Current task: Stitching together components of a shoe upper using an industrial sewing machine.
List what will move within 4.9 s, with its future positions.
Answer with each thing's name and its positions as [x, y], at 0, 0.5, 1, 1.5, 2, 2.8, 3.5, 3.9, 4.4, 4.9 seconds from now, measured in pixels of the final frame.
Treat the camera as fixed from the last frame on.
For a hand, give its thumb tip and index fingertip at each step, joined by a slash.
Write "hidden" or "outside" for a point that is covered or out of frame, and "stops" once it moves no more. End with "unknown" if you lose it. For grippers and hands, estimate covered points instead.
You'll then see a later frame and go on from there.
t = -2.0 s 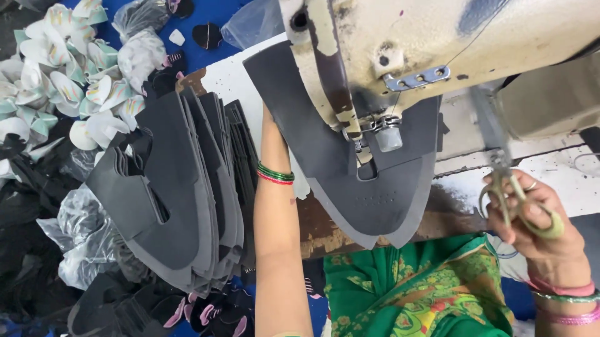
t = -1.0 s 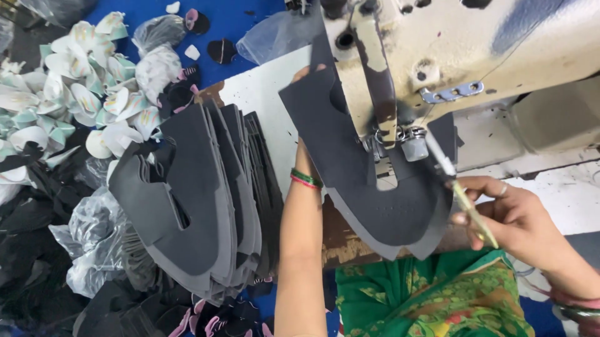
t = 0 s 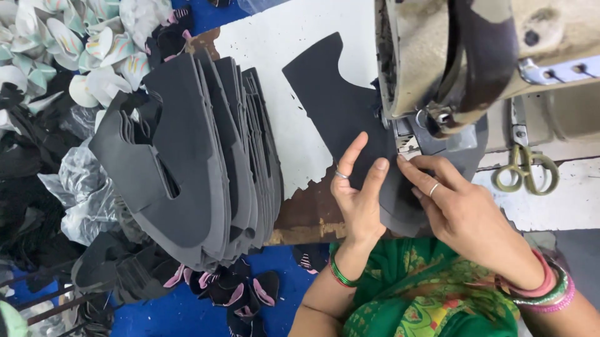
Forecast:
dark grey shoe upper: [380, 150] [381, 147] [382, 135] [380, 126] [382, 130] [389, 135] [394, 145] [392, 143] [391, 144] [388, 147]
left hand: [382, 162]/[367, 136] [384, 154]/[366, 128] [382, 140]/[364, 114] [374, 126]/[360, 101] [369, 108]/[371, 78] [342, 156]/[292, 123] [399, 153]/[370, 121] [383, 140]/[371, 95] [378, 144]/[365, 117] [372, 134]/[373, 122]
right hand: [421, 197]/[398, 160] [430, 193]/[401, 151] [432, 189]/[402, 143] [439, 172]/[402, 134] [432, 171]/[399, 134] [449, 165]/[411, 138] [448, 156]/[409, 132] [435, 156]/[401, 127] [409, 156]/[409, 138] [412, 191]/[408, 167]

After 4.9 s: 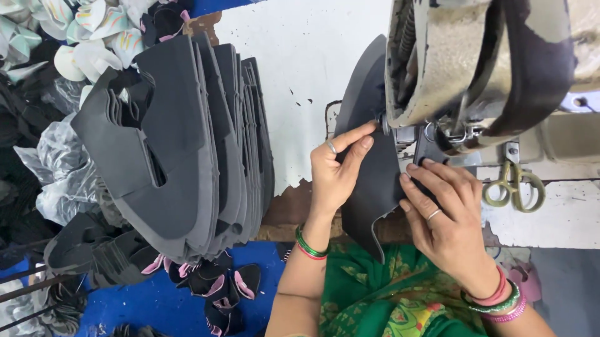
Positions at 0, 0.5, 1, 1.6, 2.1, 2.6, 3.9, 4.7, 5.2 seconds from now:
dark grey shoe upper: [384, 154] [376, 139] [371, 122] [368, 105] [357, 117] stops
dark grey shoe upper: [150, 148] [150, 148] [150, 148] [150, 148] [150, 148] [148, 160] [394, 261] [388, 180] [392, 180]
left hand: [369, 138]/[370, 126] [368, 113]/[372, 101] [364, 92]/[370, 80] [363, 71]/[366, 59] [170, 190]/[145, 176] [148, 170]/[97, 184] [334, 263]/[333, 248] [348, 158]/[345, 149] [351, 151]/[348, 145]
right hand: [403, 200]/[402, 177] [411, 189]/[393, 162] [423, 178]/[392, 149] [413, 148]/[409, 138] [442, 222]/[448, 208] [433, 214]/[430, 207] [445, 252]/[479, 217] [433, 181]/[456, 167] [434, 190]/[459, 163]

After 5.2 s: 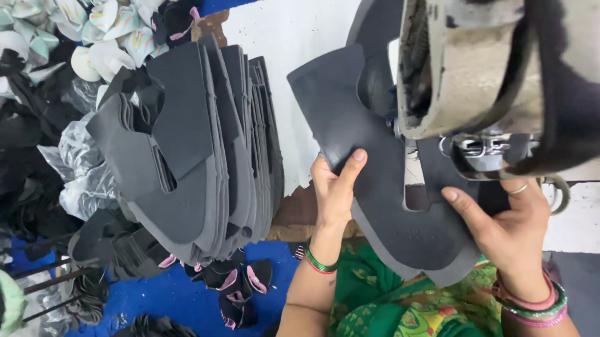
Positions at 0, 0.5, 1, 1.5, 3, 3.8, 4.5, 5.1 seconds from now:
scissors with olive handles: [559, 192] [559, 192] [533, 167] [563, 165] [524, 156] stops
dark grey shoe upper: [403, 183] [404, 168] [421, 169] [421, 169] [404, 170] [388, 158] [389, 130] [375, 107]
left hand: [361, 151]/[358, 145] [361, 140]/[355, 137] [317, 88]/[324, 89] [344, 13]/[360, 10] [377, 157]/[364, 124] [383, 158]/[364, 125] [384, 135]/[365, 102] [372, 107]/[356, 78]
right hand: [448, 191]/[475, 163] [453, 175]/[464, 163] [525, 192]/[552, 176] [562, 199]/[545, 174] [515, 180]/[533, 152] [419, 199]/[401, 161] [419, 185]/[403, 145] [429, 161]/[402, 124]

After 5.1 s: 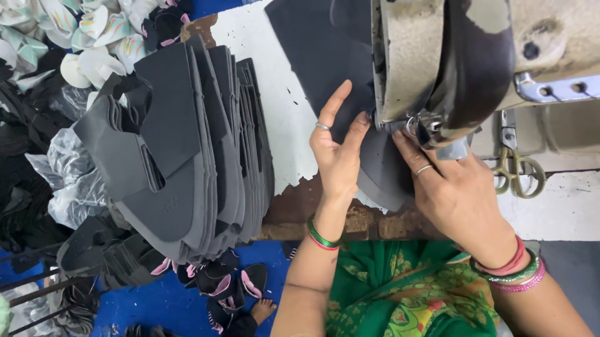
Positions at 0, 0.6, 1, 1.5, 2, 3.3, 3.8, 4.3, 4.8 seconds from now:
dark grey shoe upper: [370, 117] [378, 124] [397, 134] [387, 138] [397, 138] [380, 148] [383, 147] [373, 128] [357, 113]
left hand: [367, 116]/[350, 87] [375, 91]/[383, 52] [389, 62]/[401, 6] [392, 189]/[346, 146] [385, 152]/[361, 122] [383, 114]/[380, 57] [368, 130]/[367, 111] [366, 105]/[365, 85] [364, 83]/[361, 63]
right hand: [425, 170]/[397, 133] [404, 169]/[394, 131] [417, 159]/[412, 133] [428, 173]/[396, 144] [435, 164]/[399, 135] [404, 159]/[405, 135] [399, 181]/[395, 162] [412, 174]/[394, 149] [414, 154]/[404, 135]

